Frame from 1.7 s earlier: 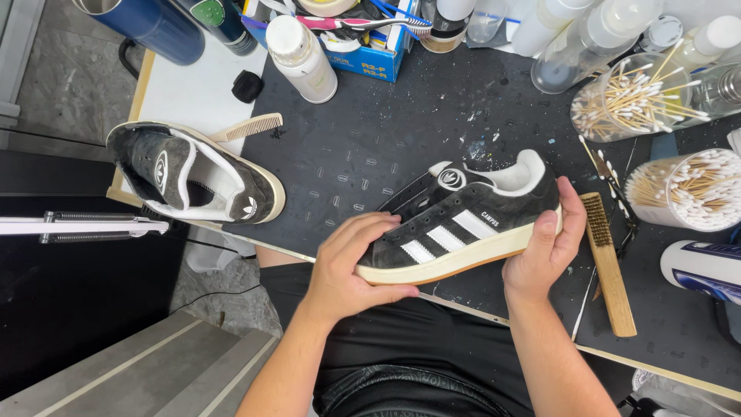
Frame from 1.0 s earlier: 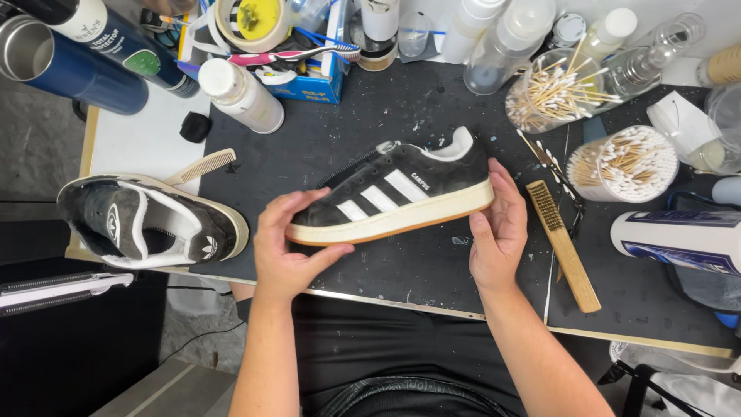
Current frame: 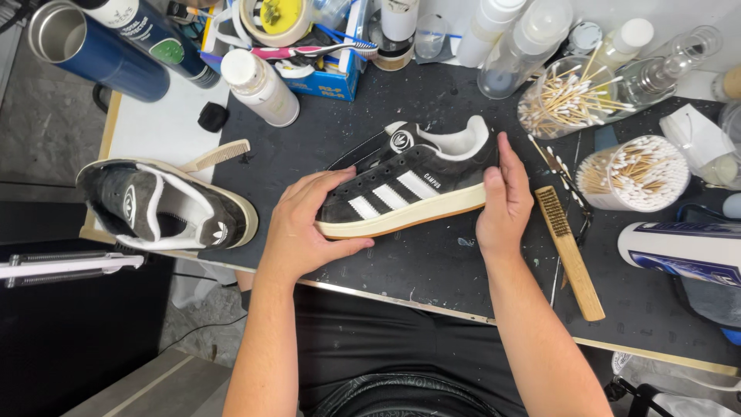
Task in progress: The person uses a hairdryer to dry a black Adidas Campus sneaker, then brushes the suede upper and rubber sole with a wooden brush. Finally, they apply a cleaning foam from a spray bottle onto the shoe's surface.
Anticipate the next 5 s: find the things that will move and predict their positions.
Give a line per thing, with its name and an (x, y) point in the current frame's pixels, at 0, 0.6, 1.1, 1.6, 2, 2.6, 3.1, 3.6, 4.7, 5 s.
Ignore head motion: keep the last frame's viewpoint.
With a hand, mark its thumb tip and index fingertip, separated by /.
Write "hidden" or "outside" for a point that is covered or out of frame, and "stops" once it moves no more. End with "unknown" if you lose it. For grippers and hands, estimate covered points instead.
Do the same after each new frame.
left hand: (368, 245)/(351, 173) (368, 235)/(352, 166) (370, 228)/(347, 170) (369, 230)/(346, 172) (370, 230)/(348, 170) (373, 234)/(355, 174) (372, 236)/(355, 175) (375, 236)/(353, 180) (371, 247)/(360, 185) (371, 252)/(362, 185)
right hand: (489, 170)/(504, 138) (433, 202)/(456, 158) (472, 186)/(505, 140) (462, 191)/(490, 152) (454, 201)/(469, 166) (468, 187)/(514, 138) (463, 188)/(502, 139) (412, 207)/(449, 156) (466, 190)/(472, 170) (473, 164)/(467, 173)

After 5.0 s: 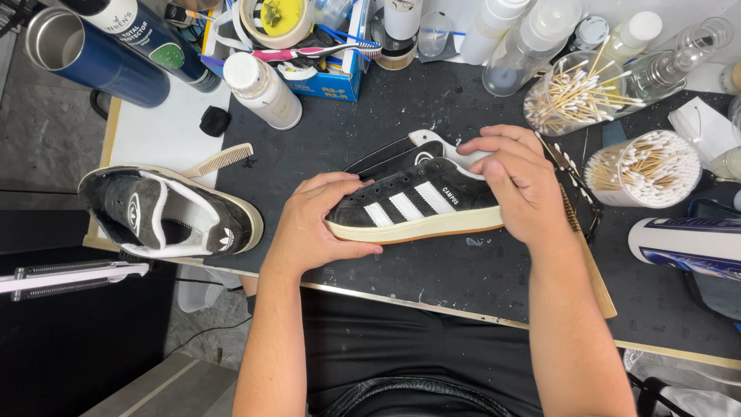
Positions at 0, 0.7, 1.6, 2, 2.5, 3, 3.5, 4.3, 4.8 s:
black Adidas Campus sneaker: (419, 196) (419, 196) (427, 196) (424, 188) (424, 185) (420, 191) (421, 191) (405, 179) (408, 172)
white spray bottle with blue label: (689, 246) (689, 246) (689, 246) (689, 246) (689, 246) (699, 237) (682, 312) (595, 268) (574, 299)
left hand: (378, 253)/(367, 186) (380, 249)/(367, 186) (382, 250)/(374, 174) (422, 235)/(422, 197) (402, 240)/(386, 234) (382, 260)/(339, 182) (376, 234)/(346, 171) (403, 138)/(394, 148) (402, 129)/(390, 141)
right hand: (481, 164)/(474, 173) (464, 155)/(465, 172) (486, 202)/(517, 156) (514, 218)/(549, 188) outside (699, 246)/(734, 213) (639, 309)/(712, 271) (590, 274)/(614, 203) (562, 260)/(551, 222)

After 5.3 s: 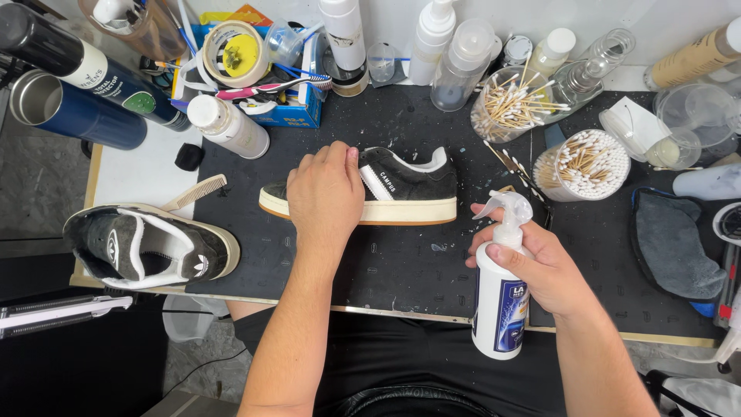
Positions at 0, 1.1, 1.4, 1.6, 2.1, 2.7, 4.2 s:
black Adidas Campus sneaker: (365, 188) (364, 190) (365, 190) (365, 190) (364, 186) (365, 185) (388, 188)
white spray bottle with blue label: (501, 287) (503, 284) (496, 281) (502, 274) (505, 297) (483, 300) (489, 290)
left hand: (354, 150)/(347, 162) (352, 152)/(346, 164) (351, 151)/(346, 166) (352, 152)/(346, 166) (351, 147)/(343, 160) (351, 148)/(343, 160) (375, 149)/(366, 164)
right hand: (492, 249)/(478, 229) (494, 242)/(483, 220) (487, 239)/(479, 209) (495, 238)/(487, 221) (489, 255)/(481, 247) (466, 262)/(461, 254) (460, 257)/(456, 226)

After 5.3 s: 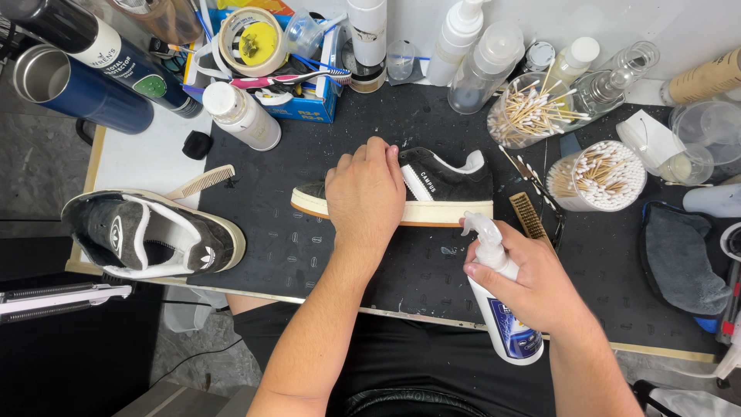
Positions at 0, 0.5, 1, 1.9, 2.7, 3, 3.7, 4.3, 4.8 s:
white spray bottle with blue label: (502, 301) (505, 287) (490, 279) (473, 266) (472, 265) (471, 264) (488, 272) (502, 283) (495, 291)
left hand: (394, 148)/(385, 161) (392, 148)/(385, 161) (390, 148)/(387, 157) (388, 151)/(394, 151) (396, 162)/(403, 154) (396, 161)/(404, 154) (393, 157)/(399, 150) (393, 156)/(398, 148) (386, 161)/(396, 134)
right hand: (468, 269)/(469, 244) (479, 251)/(479, 219) (467, 243)/(466, 220) (448, 237)/(447, 214) (448, 238)/(447, 218) (450, 235)/(448, 217) (466, 238)/(465, 228) (479, 248)/(475, 227) (460, 261)/(457, 221)

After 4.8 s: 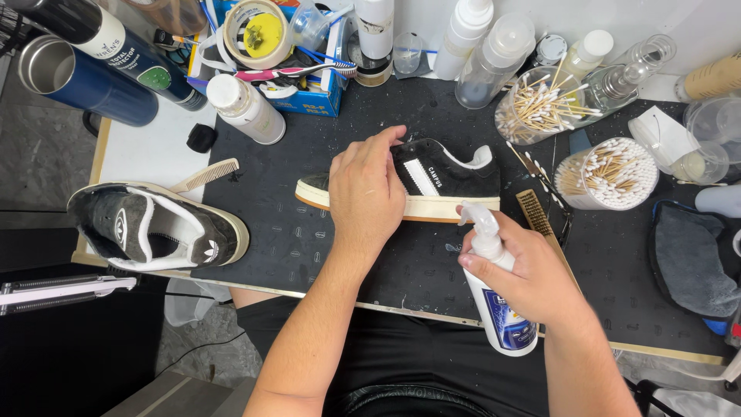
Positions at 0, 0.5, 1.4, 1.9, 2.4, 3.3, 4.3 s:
black Adidas Campus sneaker: (406, 182) (406, 181) (408, 181) (409, 180) (409, 179) (402, 185) (391, 169)
white spray bottle with blue label: (500, 291) (485, 278) (526, 293) (506, 284) (537, 289) (469, 288) (454, 280)
left hand: (389, 157)/(399, 130) (387, 164)/(397, 124) (390, 158)/(400, 124) (389, 163)/(400, 124) (389, 161)/(400, 123) (364, 225)/(322, 198) (366, 235)/(335, 212)
right hand: (464, 260)/(462, 219) (459, 247)/(458, 221) (503, 256)/(497, 234) (486, 251)/(481, 216) (524, 245)/(520, 215) (448, 261)/(441, 221) (434, 241)/(428, 210)

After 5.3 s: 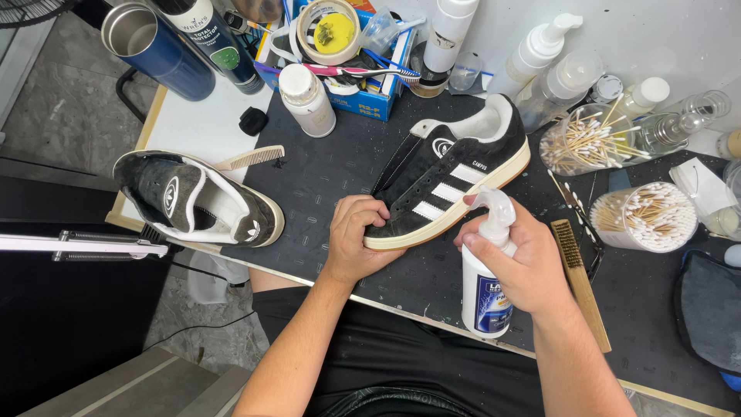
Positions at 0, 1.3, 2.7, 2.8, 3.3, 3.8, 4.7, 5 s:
white spray bottle with blue label: (487, 273) (469, 288) (455, 301) (459, 305) (459, 298) (460, 294) (467, 285) (469, 284)
right hand: (469, 239)/(468, 201) (446, 253)/(445, 219) (418, 277)/(413, 241) (416, 280)/(411, 247) (427, 269)/(423, 234) (433, 264)/(428, 231) (443, 252)/(437, 222) (445, 247)/(442, 216)

